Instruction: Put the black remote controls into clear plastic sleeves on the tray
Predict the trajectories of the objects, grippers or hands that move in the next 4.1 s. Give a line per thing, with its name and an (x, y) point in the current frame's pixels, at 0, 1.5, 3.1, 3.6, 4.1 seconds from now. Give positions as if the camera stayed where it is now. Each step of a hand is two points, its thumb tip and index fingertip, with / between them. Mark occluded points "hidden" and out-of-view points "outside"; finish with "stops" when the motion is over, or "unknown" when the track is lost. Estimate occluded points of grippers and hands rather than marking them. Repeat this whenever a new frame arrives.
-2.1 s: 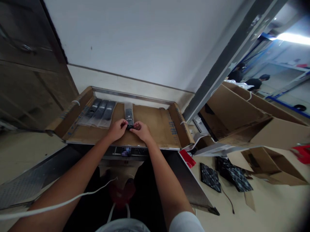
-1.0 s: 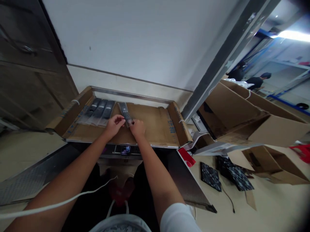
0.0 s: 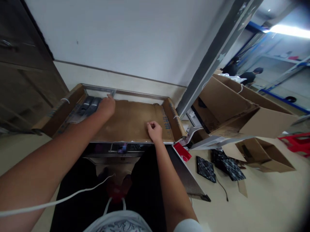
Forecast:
right hand: (148, 124)/(148, 127) (148, 128)/(147, 133) (146, 130)/(147, 134) (147, 130)/(147, 134) (149, 137)/(147, 145)

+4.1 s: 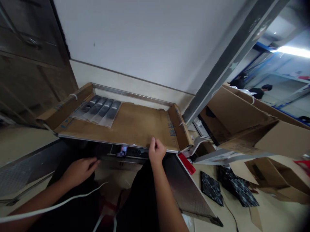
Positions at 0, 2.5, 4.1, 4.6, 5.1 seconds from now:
left hand: (101, 162)/(100, 166) (125, 184)/(124, 187) (121, 180)/(120, 184) (126, 159)/(125, 162) (124, 154)/(124, 156)
right hand: (152, 141)/(149, 150) (139, 176)/(139, 185) unknown

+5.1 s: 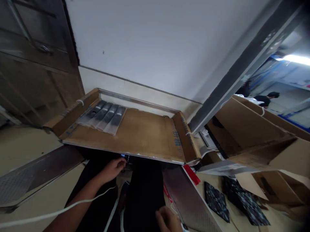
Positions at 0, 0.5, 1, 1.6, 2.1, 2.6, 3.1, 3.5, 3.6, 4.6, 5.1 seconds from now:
black remote control: (117, 117) (117, 117) (125, 119) (158, 130) (154, 127) (158, 128) (157, 127) (167, 126) (169, 127) (173, 126) (173, 127)
clear plastic sleeve: (116, 121) (116, 121) (123, 124) (156, 136) (153, 135) (158, 126) (142, 82) (131, 128) (131, 133) (128, 133) (128, 133)
left hand: (127, 163)/(127, 164) (115, 141)/(115, 141) (130, 127)/(124, 123) (154, 125)/(151, 130) (154, 111)/(151, 121) (167, 106)/(161, 115) (114, 57)/(126, 63) (126, 112)/(126, 114) (127, 115)/(128, 117) (124, 115)/(124, 112) (124, 115)/(124, 112)
right hand: (154, 205)/(157, 216) (160, 153)/(158, 159) (155, 137)/(154, 139) (157, 131)/(155, 132) (147, 136)/(151, 134) (149, 135)/(152, 131) (153, 134)/(156, 129) (164, 131)/(170, 126) (168, 130)/(171, 127) (172, 128)/(170, 128) (173, 129)/(170, 128)

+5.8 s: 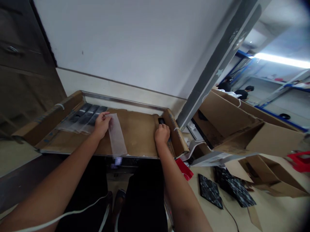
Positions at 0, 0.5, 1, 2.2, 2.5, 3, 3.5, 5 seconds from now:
clear plastic sleeve: (117, 135) (118, 134) (118, 135) (125, 130) (126, 128) (128, 125) (128, 126) (119, 125)
left hand: (111, 116)/(110, 113) (111, 117)/(110, 113) (111, 117)/(110, 114) (112, 113)/(111, 118) (112, 113)/(112, 117) (111, 114)/(112, 116) (110, 115)/(111, 117) (105, 119)/(101, 114)
right hand: (162, 127)/(159, 126) (163, 129)/(159, 126) (161, 128)/(159, 126) (135, 134)/(136, 130) (140, 132)/(141, 129) (146, 127)/(147, 127) (147, 127)/(146, 130) (134, 129)/(132, 132)

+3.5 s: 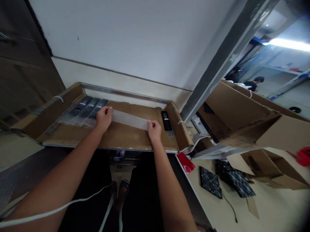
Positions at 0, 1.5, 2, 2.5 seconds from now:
clear plastic sleeve: (130, 120) (120, 119) stops
black remote control: (98, 108) (100, 107) (98, 112) (86, 177)
clear plastic sleeve: (94, 113) (98, 112) (95, 123) (83, 177)
left hand: (111, 108)/(112, 110) (106, 113)/(102, 107) (104, 119)/(98, 118) unknown
right hand: (149, 120)/(148, 124) (136, 123)/(134, 126) (136, 127)/(134, 130) (93, 196)/(91, 189)

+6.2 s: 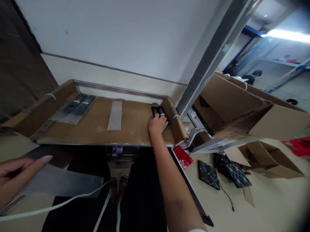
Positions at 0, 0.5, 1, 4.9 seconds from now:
clear plastic sleeve: hidden (67, 162) (95, 140) (123, 113)
black remote in a clear sleeve: (81, 108) (81, 108) (81, 108) (130, 174)
right hand: (157, 118)/(157, 116) (88, 168)/(89, 161) (119, 157)/(119, 167) (120, 182)/(120, 181)

